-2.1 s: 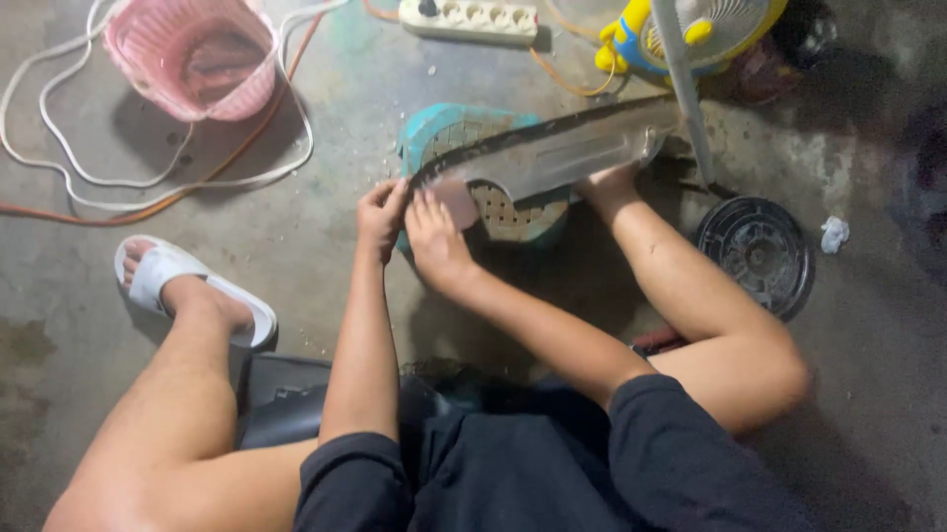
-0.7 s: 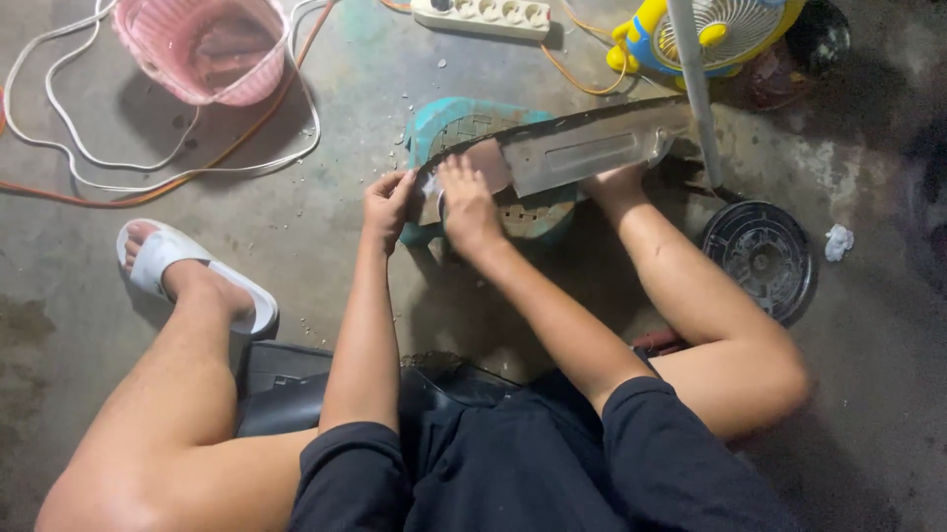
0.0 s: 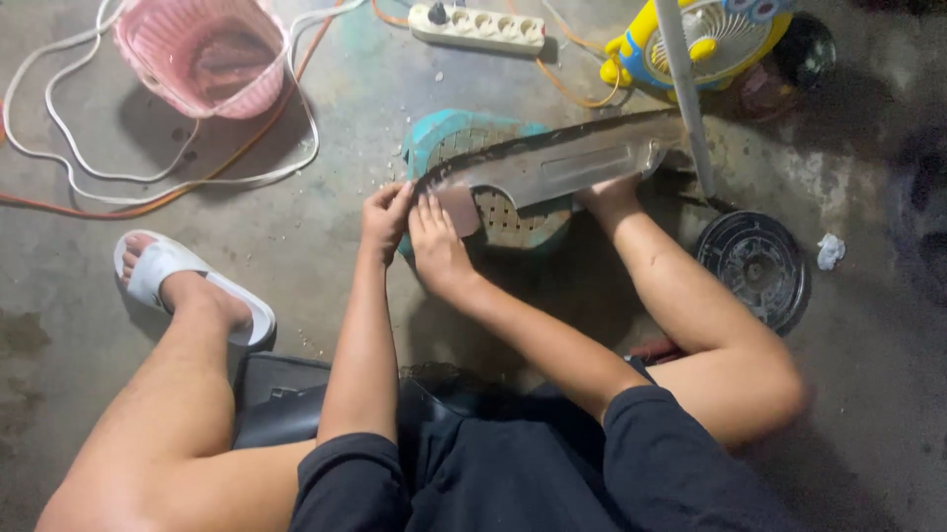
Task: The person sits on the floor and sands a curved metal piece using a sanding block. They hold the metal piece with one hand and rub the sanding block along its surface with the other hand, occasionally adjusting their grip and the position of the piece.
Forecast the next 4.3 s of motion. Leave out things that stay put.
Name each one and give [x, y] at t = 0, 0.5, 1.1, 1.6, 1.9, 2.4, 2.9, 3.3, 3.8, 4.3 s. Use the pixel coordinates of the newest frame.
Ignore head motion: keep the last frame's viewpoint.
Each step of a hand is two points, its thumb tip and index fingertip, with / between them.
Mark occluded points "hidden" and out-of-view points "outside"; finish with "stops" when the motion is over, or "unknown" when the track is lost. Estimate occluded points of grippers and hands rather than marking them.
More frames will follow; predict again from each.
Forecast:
pinkish-brown sanding block: [454, 210] [467, 187] [468, 185] [468, 187] [469, 187] [461, 199] [471, 181] [470, 200] [474, 199] [471, 213]
right hand: [422, 233]/[411, 200] [440, 210]/[429, 180] [445, 224]/[424, 187] [448, 219]/[425, 189] [452, 218]/[428, 179] [440, 222]/[420, 188] [466, 221]/[431, 188] [450, 238]/[427, 201] [444, 228]/[434, 193] [435, 245]/[430, 212]

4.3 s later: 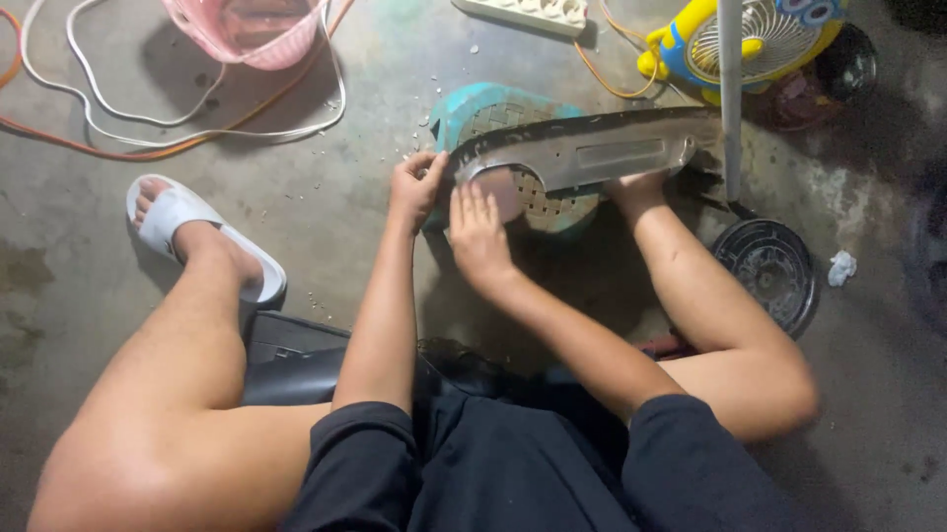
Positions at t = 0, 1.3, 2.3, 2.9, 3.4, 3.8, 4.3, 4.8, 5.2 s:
pinkish-brown sanding block: [496, 195] [521, 158] [499, 167] [563, 150] [586, 150] [617, 151] [616, 147] [616, 150] [540, 158]
right hand: [454, 223]/[454, 188] [510, 185]/[489, 159] [482, 194]/[470, 165] [542, 155]/[532, 145] [563, 155]/[559, 146] [590, 149]/[589, 138] [586, 148]/[587, 136] [586, 148]/[586, 140] [517, 169]/[510, 154]

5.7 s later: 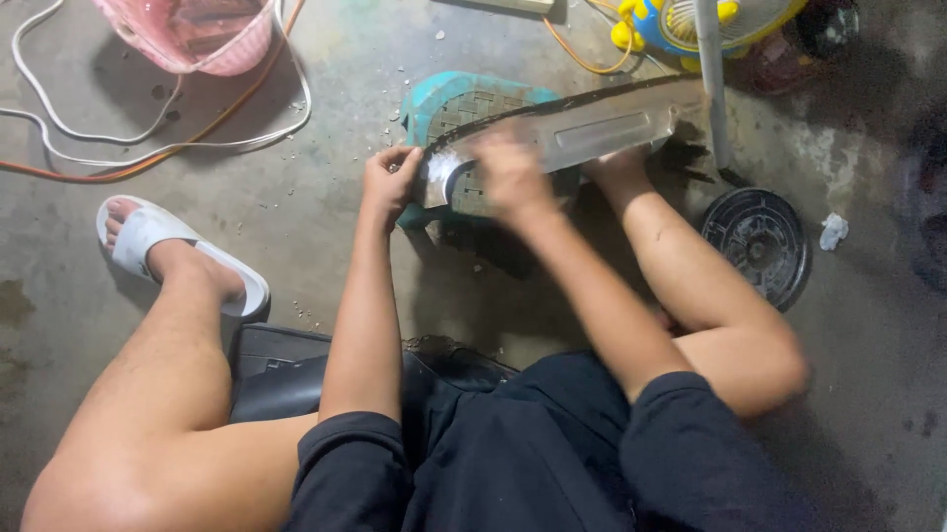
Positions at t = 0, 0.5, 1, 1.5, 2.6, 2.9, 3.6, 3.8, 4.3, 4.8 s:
pinkish-brown sanding block: [507, 142] [501, 143] [502, 142] [528, 136] [585, 129] [492, 146] [549, 138] [484, 144] [513, 138] [538, 134]
right hand: [488, 159]/[476, 143] [483, 162]/[473, 146] [486, 160]/[478, 145] [509, 150]/[497, 131] [554, 136]/[555, 121] [480, 168]/[468, 157] [520, 142]/[526, 127] [468, 163]/[460, 157] [495, 152]/[483, 138] [523, 151]/[504, 125]

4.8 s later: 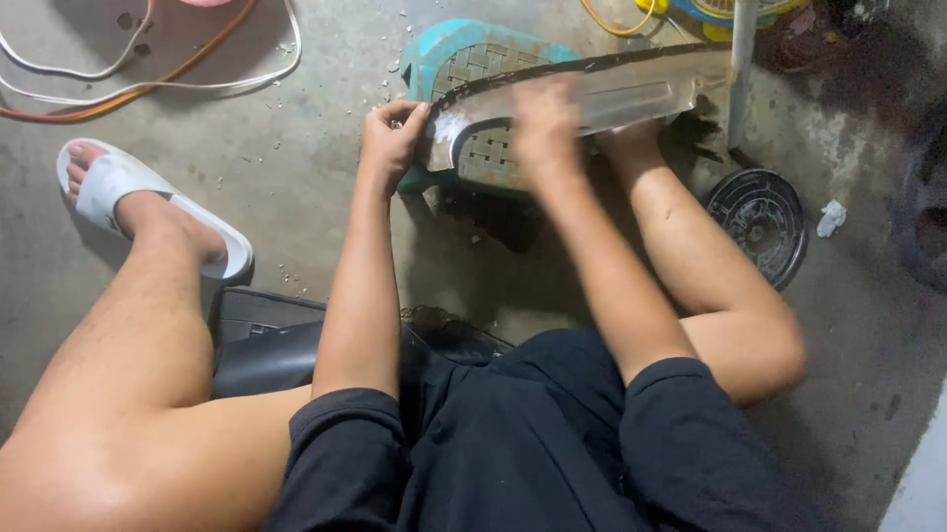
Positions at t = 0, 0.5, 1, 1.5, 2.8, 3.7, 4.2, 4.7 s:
pinkish-brown sanding block: [552, 98] [559, 96] [581, 89] [592, 89] [576, 88] [523, 99] [496, 103] [482, 105]
right hand: [534, 115]/[516, 85] [536, 113]/[523, 84] [558, 93]/[545, 82] [562, 94]/[559, 76] [545, 89]/[537, 85] [503, 104]/[495, 101] [477, 125]/[468, 110] [460, 136]/[455, 107]

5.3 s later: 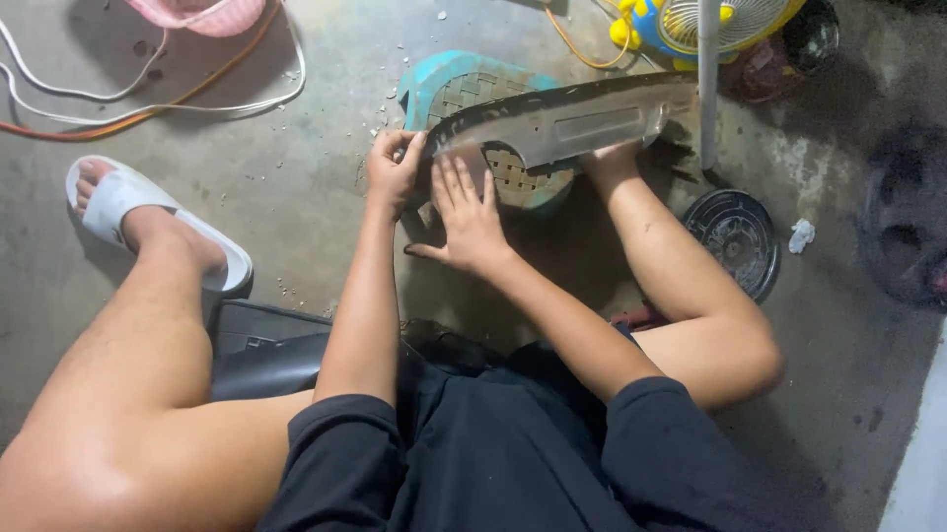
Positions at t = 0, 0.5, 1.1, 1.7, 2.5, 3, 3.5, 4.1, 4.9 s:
pinkish-brown sanding block: [463, 166] [468, 155] [472, 148] [481, 143] [513, 178] [533, 181] [545, 180] [545, 192] [556, 195]
left hand: [421, 136]/[422, 137] [422, 136]/[421, 137] [427, 138]/[427, 141] [430, 141]/[428, 147] [434, 135]/[426, 127] [515, 170]/[516, 156] [525, 183]/[523, 163] [511, 194]/[531, 150] [518, 193]/[539, 156]
right hand: [411, 251]/[434, 168] [419, 248]/[438, 153] [423, 238]/[446, 146] [445, 225]/[455, 139] [528, 184]/[536, 171] [550, 187]/[564, 192] [553, 170]/[554, 183] [562, 177]/[561, 203] [540, 190]/[555, 176]

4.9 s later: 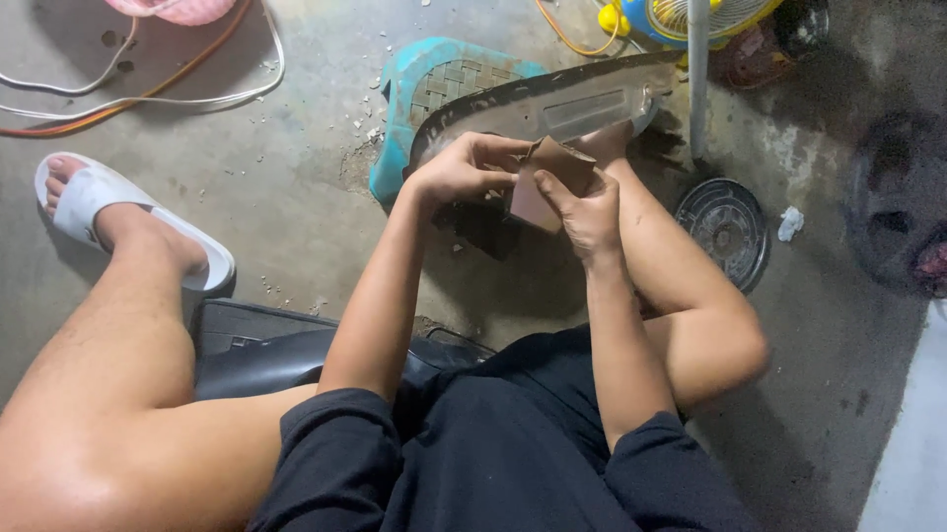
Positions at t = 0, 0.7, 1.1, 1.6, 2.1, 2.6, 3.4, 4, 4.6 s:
pinkish-brown sanding block: [550, 183] [544, 200] [557, 211] [557, 174] [532, 122] [480, 122] [455, 157] [446, 162] [445, 168]
left hand: [512, 182]/[533, 144] [531, 172]/[536, 156] [542, 187]/[525, 187] [533, 155]/[530, 120] [457, 123]/[442, 86] [417, 143]/[419, 125] [425, 140]/[428, 121] [417, 144]/[419, 127] [413, 143]/[414, 126]
right hand: [535, 179]/[549, 164] [557, 127]/[565, 110] [542, 211]/[551, 192] [554, 181]/[566, 161] [542, 151]/[524, 108] [477, 141]/[463, 137] [448, 190]/[426, 153] [427, 191]/[420, 149] [423, 195]/[418, 159]

